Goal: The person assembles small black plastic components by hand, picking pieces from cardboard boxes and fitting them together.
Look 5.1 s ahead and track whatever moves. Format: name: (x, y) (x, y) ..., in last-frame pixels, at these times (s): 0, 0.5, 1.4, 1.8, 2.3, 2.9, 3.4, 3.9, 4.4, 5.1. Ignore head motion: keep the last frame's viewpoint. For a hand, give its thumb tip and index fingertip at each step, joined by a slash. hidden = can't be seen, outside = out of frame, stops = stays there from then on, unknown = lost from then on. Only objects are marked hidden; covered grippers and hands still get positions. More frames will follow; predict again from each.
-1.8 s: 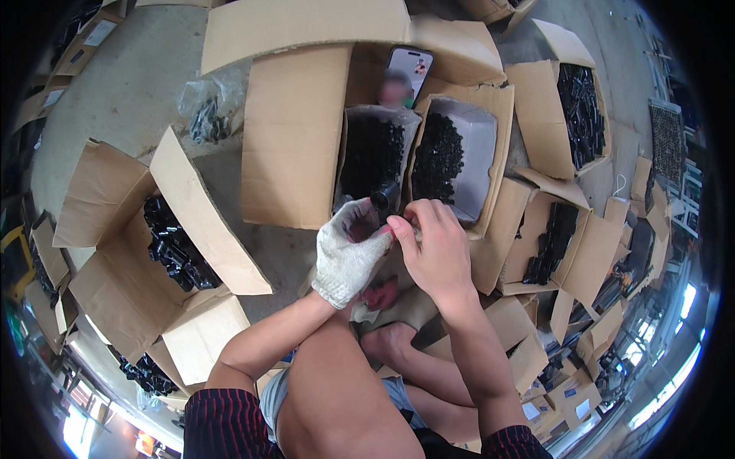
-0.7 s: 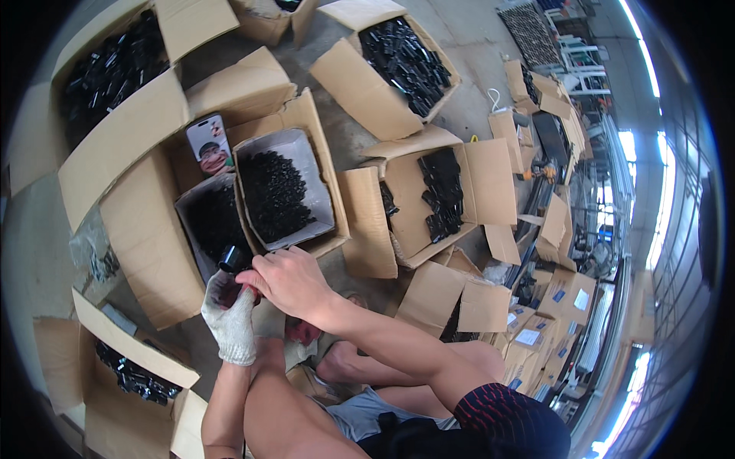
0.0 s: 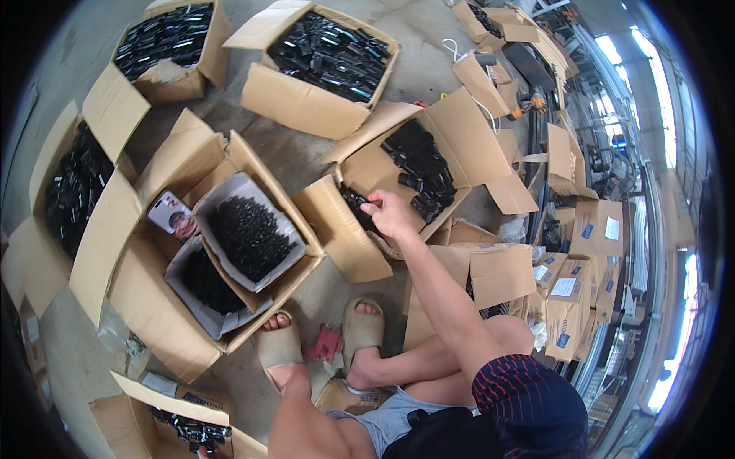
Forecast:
black pipe joint clamp: (370, 203) (385, 180) (281, 322) (279, 320) (257, 332) (258, 339) (252, 357) (235, 358) (230, 355) (243, 335)
left hand: (200, 447)/(202, 441) (203, 431)/(196, 431) (287, 341)/(272, 312) (269, 346)/(258, 315) (273, 354)/(240, 319) (280, 359)/(241, 324) (276, 371)/(241, 338) (247, 366)/(219, 346) (245, 360)/(212, 339) (264, 346)/(220, 318)
right hand: (364, 207)/(369, 199) (389, 189)/(394, 181) (287, 300)/(285, 299) (292, 288)/(283, 279) (262, 340)/(253, 312) (259, 344)/(250, 318) (255, 357)/(246, 335) (215, 289)/(211, 283) (213, 295)/(196, 288) (252, 328)/(253, 323)

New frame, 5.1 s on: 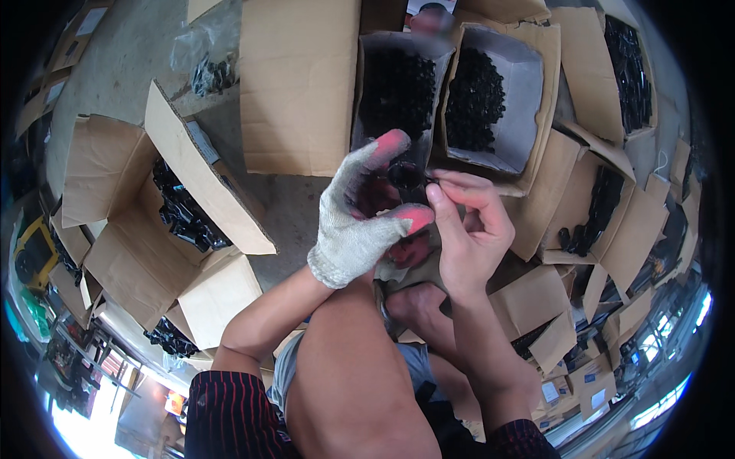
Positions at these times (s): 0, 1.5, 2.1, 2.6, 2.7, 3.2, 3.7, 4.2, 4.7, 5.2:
black pipe joint clamp: (407, 186) (409, 150) (413, 158) (418, 164) (423, 164) (421, 168) (422, 168) (390, 181) (394, 179) (382, 181)
small black nut: hidden hidden (429, 178) (432, 179) (437, 180) (436, 190) (443, 187) hidden hidden hidden
left hand: (424, 222)/(389, 141) (405, 168)/(398, 155) (419, 192)/(400, 160) (425, 204)/(398, 162) (430, 204)/(401, 162) (430, 214)/(399, 166) (432, 220)/(402, 168) (410, 217)/(376, 169) (415, 221)/(383, 169) (385, 211)/(368, 168)
right hand: (430, 190)/(441, 189) (463, 111)/(469, 113) (433, 169)/(443, 155) (429, 185)/(440, 176) (432, 186)/(442, 178) (432, 184)/(443, 192) (455, 188)/(449, 194) (419, 201)/(423, 192) (421, 200)/(427, 191) (423, 209)/(421, 209)

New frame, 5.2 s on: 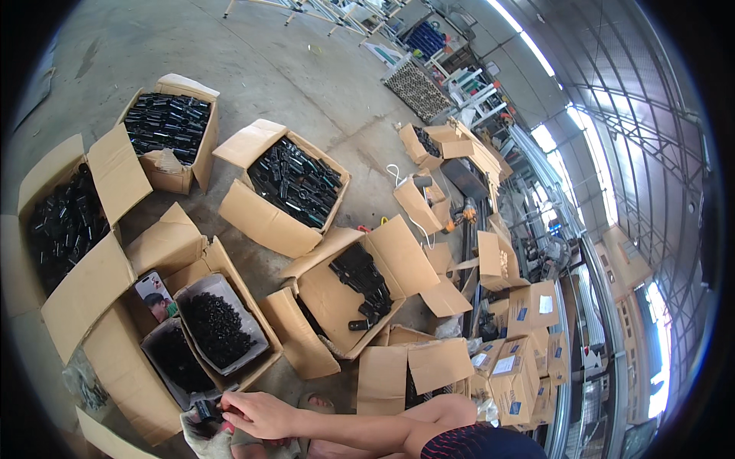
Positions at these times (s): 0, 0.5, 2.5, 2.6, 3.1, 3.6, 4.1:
black pipe joint clamp: (207, 411) (181, 455) hidden hidden hidden hidden hidden
black pipe joint clamp: hidden hidden (245, 406) (242, 403) (222, 412) stops
left hand: (229, 423)/(201, 408) outside/(171, 445) (253, 420)/(243, 401) (247, 418)/(238, 402) (236, 425)/(201, 395) (240, 438)/(200, 399) (238, 435)/(207, 402)
right hand: (225, 411)/(230, 410) (285, 336)/(294, 347) (247, 406)/(239, 393) (244, 406)/(236, 391) (229, 414)/(219, 388) (227, 416)/(217, 391) (232, 420)/(216, 399)

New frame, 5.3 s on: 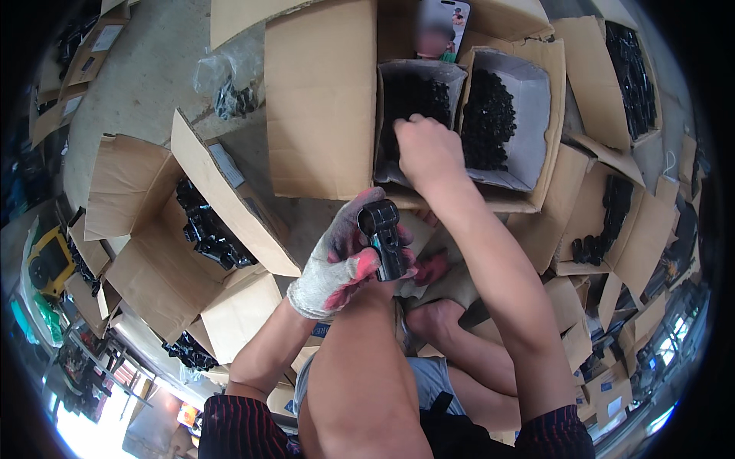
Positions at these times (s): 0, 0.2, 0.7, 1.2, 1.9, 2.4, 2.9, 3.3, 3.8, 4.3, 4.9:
black pipe joint clamp: (385, 238) (387, 228) (396, 217) (405, 220) (412, 214) (424, 225) (428, 233) (435, 220) (434, 204) (427, 184) (419, 174)
small black bolt: hidden hidden hidden hidden hidden (454, 234) (444, 240) (453, 222) (463, 201) hidden hidden
left hand: (376, 261)/(372, 190) (383, 249)/(372, 186) (397, 236)/(380, 176) (411, 247)/(404, 190) (411, 237)/(398, 171) (421, 261)/(417, 195) (422, 264)/(419, 200) (425, 252)/(434, 188) (429, 223)/(425, 193) (422, 206)/(414, 180) (429, 212)/(406, 171)
right hand: (409, 141)/(406, 134) (407, 148)/(402, 134) (408, 144)/(404, 129) (412, 230)/(423, 189) (477, 220)/(475, 186) (465, 240)/(460, 227) (449, 246)/(452, 236) (438, 244)/(453, 219) (448, 209)/(461, 194) (482, 146)/(481, 139) (459, 188)/(463, 173)

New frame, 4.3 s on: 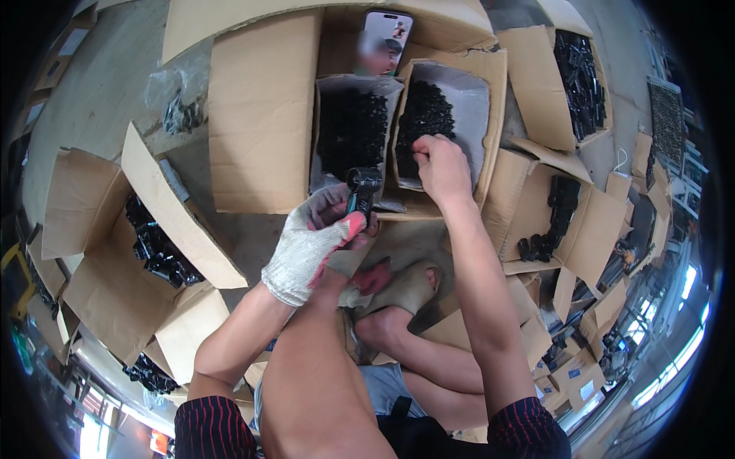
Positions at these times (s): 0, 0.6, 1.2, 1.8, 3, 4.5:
black pipe joint clamp: (362, 195) (353, 186) (356, 187) (357, 192) (354, 189) (333, 199)
small black nut: hidden (388, 193) (371, 194) (368, 196) hidden hidden
left hand: (356, 217)/(349, 192) (363, 222)/(340, 184) (365, 223)/(343, 181) (365, 221)/(346, 184) (362, 217)/(345, 182) (330, 234)/(311, 196)
right hand: (420, 155)/(418, 148) (391, 198)/(396, 182) (377, 201)/(378, 187) (368, 193)/(379, 196) (349, 207)/(378, 198) (409, 218)/(421, 224)

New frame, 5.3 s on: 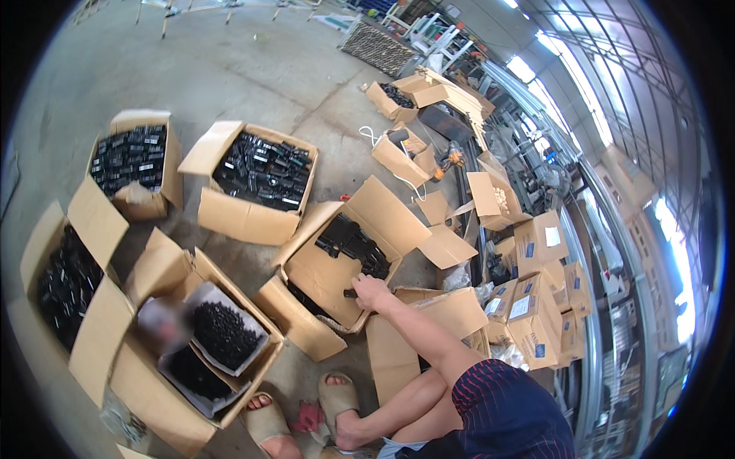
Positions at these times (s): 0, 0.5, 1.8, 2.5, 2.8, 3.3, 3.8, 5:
black pipe joint clamp: (351, 293) (290, 310) (230, 407) (220, 411) (222, 408) (231, 416) (234, 427) (220, 419)
left hand: outside (235, 429)/(223, 407) (225, 405)/(230, 397) (207, 411)/(216, 399) (226, 416)/(210, 398) (252, 429)/(214, 402) (253, 436)/(221, 412) (235, 425)/(205, 408)
right hand: (355, 296)/(352, 283) (302, 322)/(296, 314) (235, 405)/(232, 389) (242, 415)/(234, 403) (236, 405)/(220, 387) (240, 416)/(220, 397) (232, 419)/(222, 403) (227, 403)/(220, 393)

